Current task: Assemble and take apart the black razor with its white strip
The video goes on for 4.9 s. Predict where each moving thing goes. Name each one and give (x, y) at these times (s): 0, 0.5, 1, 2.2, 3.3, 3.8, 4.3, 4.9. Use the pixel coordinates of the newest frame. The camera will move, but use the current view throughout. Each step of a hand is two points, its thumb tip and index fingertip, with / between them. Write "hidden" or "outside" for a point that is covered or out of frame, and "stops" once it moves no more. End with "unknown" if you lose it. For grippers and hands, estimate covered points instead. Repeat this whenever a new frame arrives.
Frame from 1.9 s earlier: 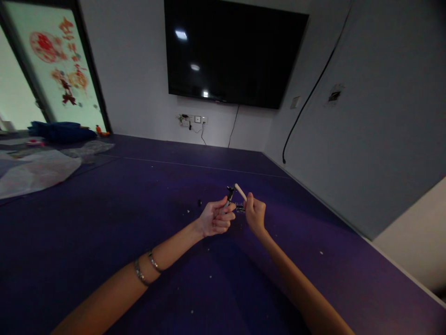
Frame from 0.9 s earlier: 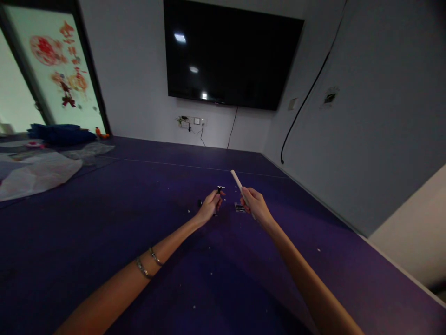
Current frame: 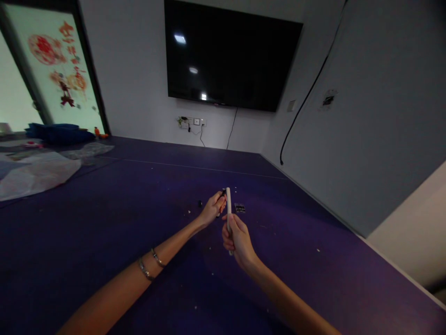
white strip-shaped brush: (229, 216) (229, 216) (231, 211) (231, 215) (244, 199) (245, 198) (240, 202) (244, 200)
right hand: (230, 212)/(226, 218) (230, 211)/(225, 220) (231, 210)/(228, 220) (232, 213)/(228, 222) (242, 198)/(249, 207) (244, 197)/(249, 206) (241, 200)/(243, 207) (244, 199)/(247, 205)

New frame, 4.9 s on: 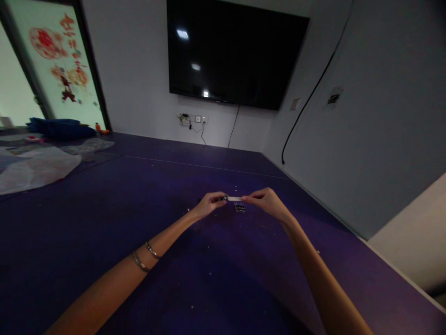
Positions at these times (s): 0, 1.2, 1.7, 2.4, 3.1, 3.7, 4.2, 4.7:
black and silver razor handle: (222, 200) (219, 207) (218, 207) (217, 208) (219, 209) (219, 210) (214, 200) (211, 196)
white strip-shaped brush: (244, 199) (238, 190) (237, 191) (238, 189) (236, 191) (234, 192) (241, 189) (230, 216)
left hand: (228, 202)/(229, 201) (224, 198)/(222, 201) (224, 198)/(222, 201) (224, 197)/(221, 200) (225, 200)/(222, 202) (225, 200)/(223, 203) (221, 191)/(220, 195) (219, 186)/(216, 190)
right hand: (244, 198)/(247, 204) (237, 190)/(236, 191) (237, 191)/(235, 191) (236, 190)/(235, 190) (236, 192)/(234, 191) (234, 192)/(233, 192) (240, 191)/(238, 195) (231, 208)/(233, 212)

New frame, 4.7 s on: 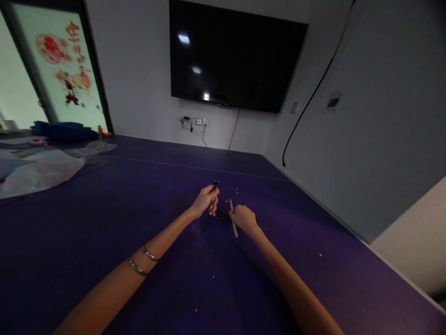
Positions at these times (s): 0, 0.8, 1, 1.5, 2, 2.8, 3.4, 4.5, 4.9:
black and silver razor handle: (213, 199) (217, 205) (217, 204) (218, 206) (218, 207) (219, 207) (227, 208) stops
razor cartridge with green strip: hidden hidden hidden hidden hidden (239, 197) (230, 193) stops
left hand: (221, 189)/(219, 193) (224, 196)/(223, 199) (225, 196)/(223, 199) (227, 198)/(225, 201) (227, 198)/(225, 202) (226, 200)/(224, 203) (232, 211)/(228, 207) stops
right hand: (233, 211)/(235, 214) (234, 207)/(237, 213) (243, 204)/(243, 206) (244, 209)/(242, 209) (244, 208)/(243, 208) (244, 201)/(238, 199) (235, 194)/(230, 192) (234, 197)/(229, 196) (234, 198)/(229, 197)

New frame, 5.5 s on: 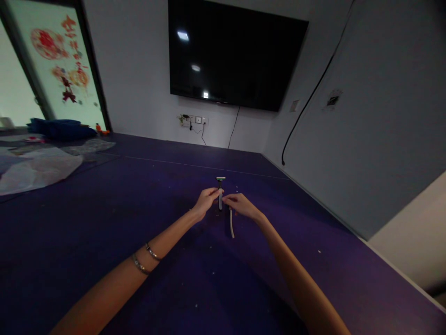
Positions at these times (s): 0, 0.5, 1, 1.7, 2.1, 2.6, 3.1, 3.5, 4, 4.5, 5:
black and silver razor handle: (220, 196) (222, 204) (219, 213) (222, 217) stops
black razor cartridge: (201, 202) (201, 202) (201, 202) (200, 201) (214, 196) (222, 199) (223, 195) (223, 199) (226, 202) (226, 203) (245, 199)
razor cartridge with green strip: (221, 179) (222, 191) (220, 204) (220, 204) (220, 204) hidden hidden hidden hidden hidden hidden
left hand: (222, 191)/(225, 191) (212, 192)/(215, 186) (204, 193)/(208, 186) (201, 206)/(205, 197) (215, 202)/(218, 191) (224, 204)/(227, 193) (222, 198)/(221, 195) (223, 196)/(224, 196) (225, 204)/(226, 204) (226, 206)/(228, 206) (232, 209)/(234, 204)
right hand: (224, 200)/(221, 203) (222, 204)/(225, 213) (219, 214)/(225, 212) (235, 208)/(238, 213) (230, 201)/(228, 201) (228, 201)/(228, 198) (229, 198)/(229, 195) (226, 202)/(226, 197) (229, 202)/(227, 201) (229, 204)/(226, 203) (249, 199)/(248, 198)

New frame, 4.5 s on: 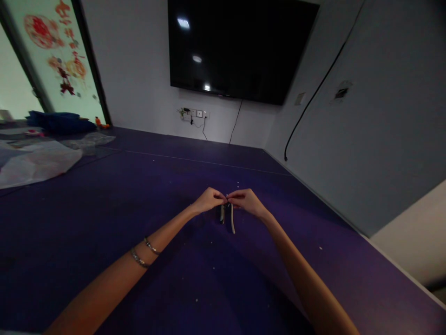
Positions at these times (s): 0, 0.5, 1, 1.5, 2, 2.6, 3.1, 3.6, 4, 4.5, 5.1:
black and silver razor handle: (222, 212) (222, 212) (222, 212) (222, 212) (222, 212) (222, 212) (225, 220) (223, 206) (227, 199) (252, 202) (287, 217)
black razor cartridge: (227, 199) (246, 195) (244, 199) (243, 200) (243, 201) hidden hidden hidden hidden hidden hidden
razor cartridge with green strip: hidden hidden hidden hidden hidden hidden hidden (221, 198) (225, 186) (249, 188) (277, 205)
left hand: (227, 201)/(228, 202) (233, 204)/(235, 199) (241, 208)/(241, 198) (240, 208)/(242, 199) (240, 207)/(243, 200) (243, 198)/(243, 194) (229, 210)/(223, 209) (226, 217)/(222, 217) (227, 208)/(222, 212) (249, 213)/(240, 216) (237, 217)/(230, 217)
right hand: (229, 200)/(226, 198) (250, 195)/(249, 194) (247, 199)/(246, 198) (246, 201)/(244, 200) (246, 202)/(244, 201) (258, 201)/(254, 199) (256, 200)/(253, 199) (256, 200)/(253, 199) (245, 195)/(244, 193) (249, 202)/(249, 201) (286, 216)/(286, 218)

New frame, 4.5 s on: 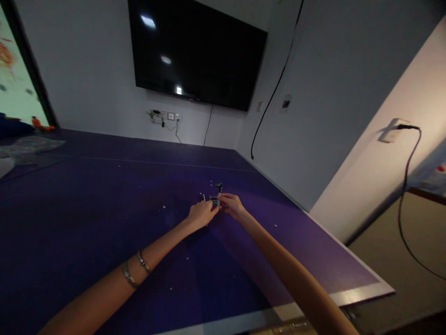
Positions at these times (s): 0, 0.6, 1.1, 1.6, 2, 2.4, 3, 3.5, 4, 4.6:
black and silver razor handle: (219, 196) (251, 206) stops
white strip-shaped brush: (205, 200) (205, 200) (205, 207) (222, 200) (240, 197) (260, 206) (258, 208) stops
razor cartridge tray: (213, 200) (213, 200) (213, 200) (214, 200) (214, 200) (215, 200) (214, 199) (221, 201) (234, 201) (264, 205)
razor cartridge with green strip: (219, 185) (245, 198) stops
left hand: (218, 207)/(211, 211) (210, 213)/(204, 214) (205, 209)/(202, 212) (221, 206)/(218, 207) (229, 203)/(224, 206) (213, 201)/(212, 194) (213, 203)/(214, 195) (221, 205)/(223, 194) (231, 206)/(231, 192) (211, 206)/(212, 198)
right hand: (219, 197)/(219, 196) (251, 206)/(251, 208) (250, 204)/(248, 206) (217, 194)/(217, 197) (237, 193)/(237, 196) (258, 204)/(258, 204) (255, 205)/(257, 206) (241, 204)/(238, 196) (239, 208)/(233, 197) (271, 210)/(262, 201)

